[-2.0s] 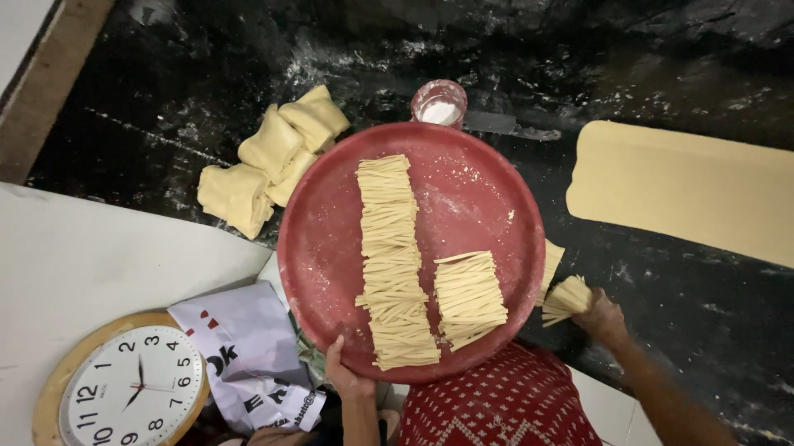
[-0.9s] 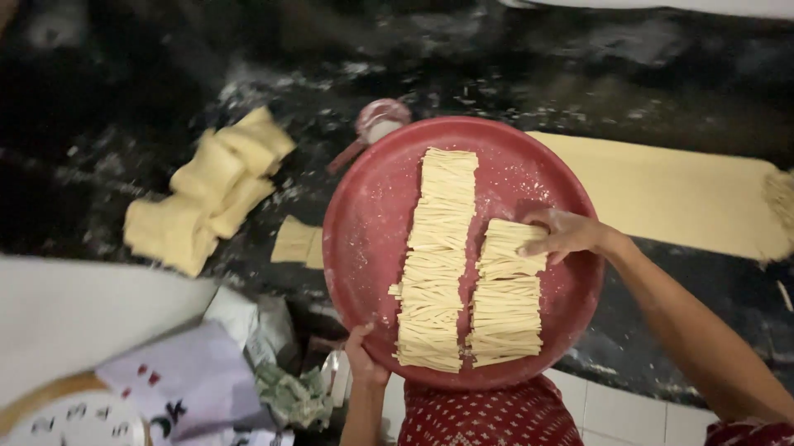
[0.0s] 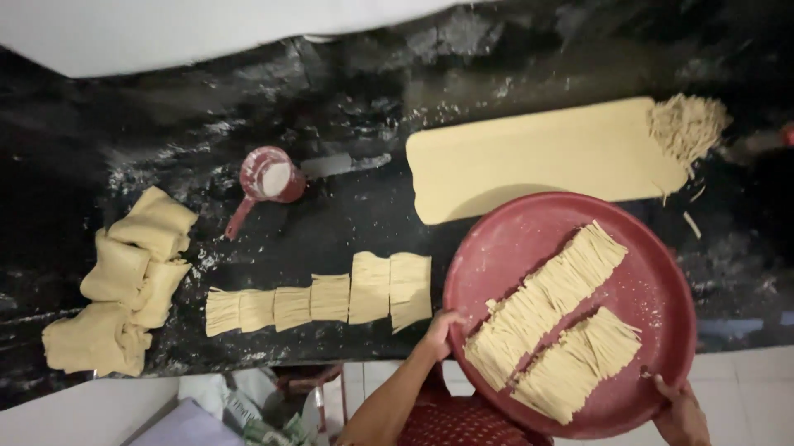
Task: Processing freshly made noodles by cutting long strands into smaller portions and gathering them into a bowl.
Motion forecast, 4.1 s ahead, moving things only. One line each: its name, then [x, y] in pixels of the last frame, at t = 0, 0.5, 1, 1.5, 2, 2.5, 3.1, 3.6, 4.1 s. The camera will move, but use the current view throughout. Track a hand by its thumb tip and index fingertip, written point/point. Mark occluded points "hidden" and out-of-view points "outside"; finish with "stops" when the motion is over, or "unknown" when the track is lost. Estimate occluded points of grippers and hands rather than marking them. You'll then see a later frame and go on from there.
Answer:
round red tray: [569, 315] [568, 309] [572, 295] stops
bundle of cut noodles: [605, 342] [598, 337] [593, 332] stops
bundle of cut noodles: [411, 290] [411, 290] [411, 290] [404, 290] [402, 296] [410, 285] [487, 253] [492, 265] [492, 265]
left hand: [466, 320]/[467, 317] [457, 307]/[463, 301] [401, 329]/[407, 332] [388, 297]/[398, 305] [395, 290]/[388, 302] [409, 291]/[398, 288] [493, 262]/[477, 263] [397, 312]/[392, 317] [359, 291]/[367, 297]
right hand: [646, 375]/[657, 368] [626, 380]/[633, 363] [498, 286]/[499, 269] [407, 291]/[411, 265] [403, 310]/[417, 292] [412, 302]/[421, 280] [486, 259]/[492, 234] [450, 245]/[449, 228] [368, 293]/[377, 274]

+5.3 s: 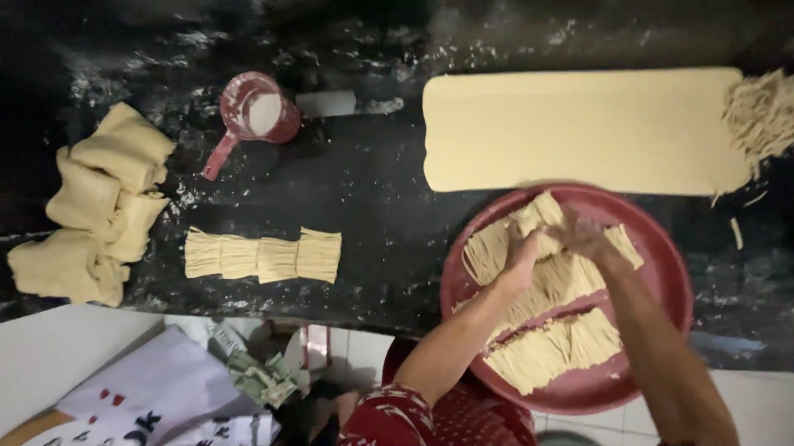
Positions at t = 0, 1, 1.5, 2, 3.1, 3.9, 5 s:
bundle of cut noodles: [319, 255] [316, 259] [307, 244] [271, 221] [301, 258] [596, 321] hidden
bundle of cut noodles: [278, 259] [278, 259] [278, 259] [278, 259] [301, 270] [586, 330] hidden
left hand: [546, 227]/[509, 222] [308, 275]/[318, 279] [292, 247]/[308, 242] [241, 278]/[246, 281] [288, 265]/[294, 266] [595, 318]/[575, 307] [337, 311]/[335, 307]
right hand: [534, 231]/[553, 212] [318, 245]/[321, 221] [306, 261]/[324, 239] [273, 230]/[280, 207] [293, 276]/[313, 249] [588, 325]/[597, 295] [502, 243]/[505, 227]

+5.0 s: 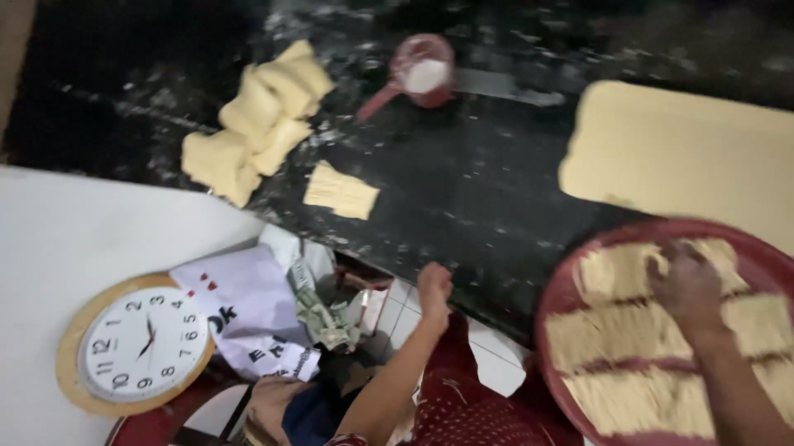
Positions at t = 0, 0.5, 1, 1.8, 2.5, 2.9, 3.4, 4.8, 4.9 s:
bundle of cut noodles: [356, 198] [343, 196] [356, 149] [332, 158] [319, 183] [326, 183] [374, 184] [694, 397] [693, 384]
bundle of cut noodles: [324, 186] [324, 186] [324, 186] [329, 189] [317, 194] [319, 192] [363, 189] [663, 387] [661, 374]
left hand: [441, 271]/[438, 269] [330, 199]/[340, 208] [317, 188]/[318, 197] [298, 186]/[297, 188] [305, 182]/[311, 191] [306, 177]/[309, 192] [363, 187]/[355, 192] [683, 406]/[642, 374] [687, 397]/[640, 365]
right hand: [648, 257]/[654, 243] [347, 219]/[345, 173] [355, 160]/[354, 133] [322, 164]/[336, 135] [322, 191]/[331, 173] [317, 197]/[333, 187] [350, 190]/[373, 182] [683, 423]/[715, 390] [680, 407]/[708, 371]

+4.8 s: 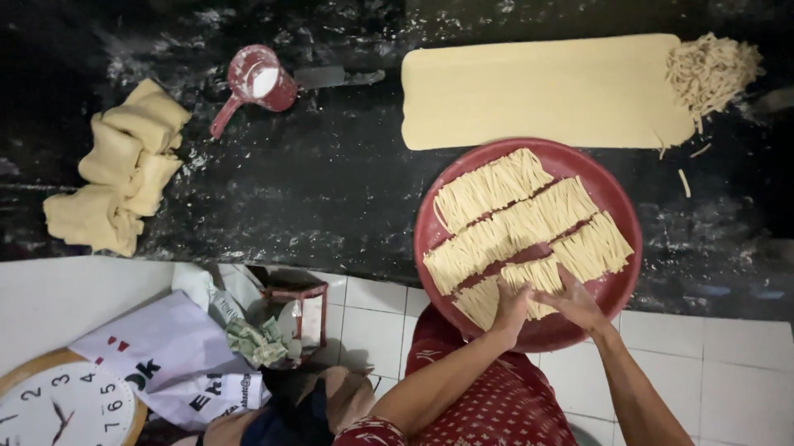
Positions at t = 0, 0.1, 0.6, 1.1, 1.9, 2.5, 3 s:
bundle of cut noodles: [572, 256] [572, 256] [572, 256] [572, 256] [549, 271] [550, 281] [547, 281]
bundle of cut noodles: [605, 242] [605, 242] [605, 242] [605, 242] [588, 256] [601, 248] [594, 247]
bundle of cut noodles: [599, 247] [599, 247] [599, 247] [599, 247] [580, 260] [591, 253] [585, 253]
bundle of cut noodles: [538, 278] [535, 267] [497, 191] [490, 177] [492, 182] [497, 183] [501, 182]
bundle of cut noodles: [520, 280] [515, 270] [483, 198] [473, 184] [477, 190] [480, 191] [484, 190]
left hand: [525, 285]/[500, 275] [524, 276]/[497, 268] [480, 192]/[467, 192] [473, 197]/[449, 185] [430, 235]/[411, 224] [425, 235]/[411, 229] [430, 227]/[421, 222]
right hand: [529, 299]/[555, 267] [527, 288]/[546, 255] [503, 195]/[511, 172] [494, 179]/[505, 159] [533, 172]/[534, 166] [619, 283]/[646, 284] [607, 297]/[622, 289]

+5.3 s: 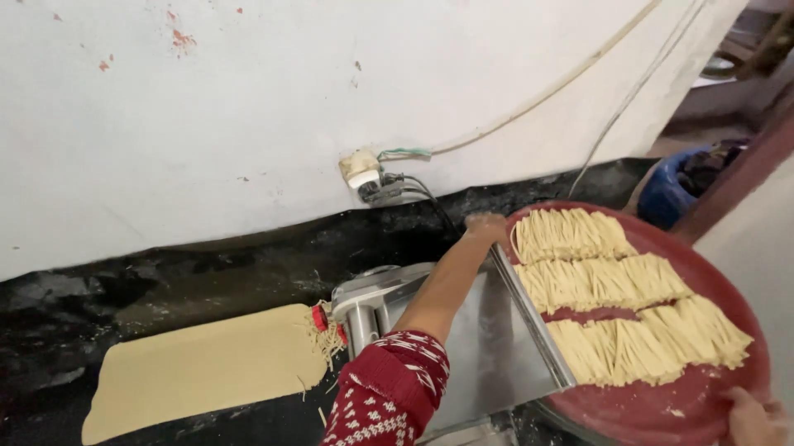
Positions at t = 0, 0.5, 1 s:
round red tray: [633, 325] [629, 319] [529, 312]
bundle of cut noodles: [541, 237] [538, 243] [500, 249]
bundle of cut noodles: [598, 234] [593, 239] [529, 246]
bundle of cut noodles: [577, 233] [572, 239] [519, 246]
bundle of cut noodles: [560, 234] [556, 241] [510, 247]
left hand: [516, 249]/[502, 228] [508, 228]/[505, 230] [498, 274]/[504, 283]

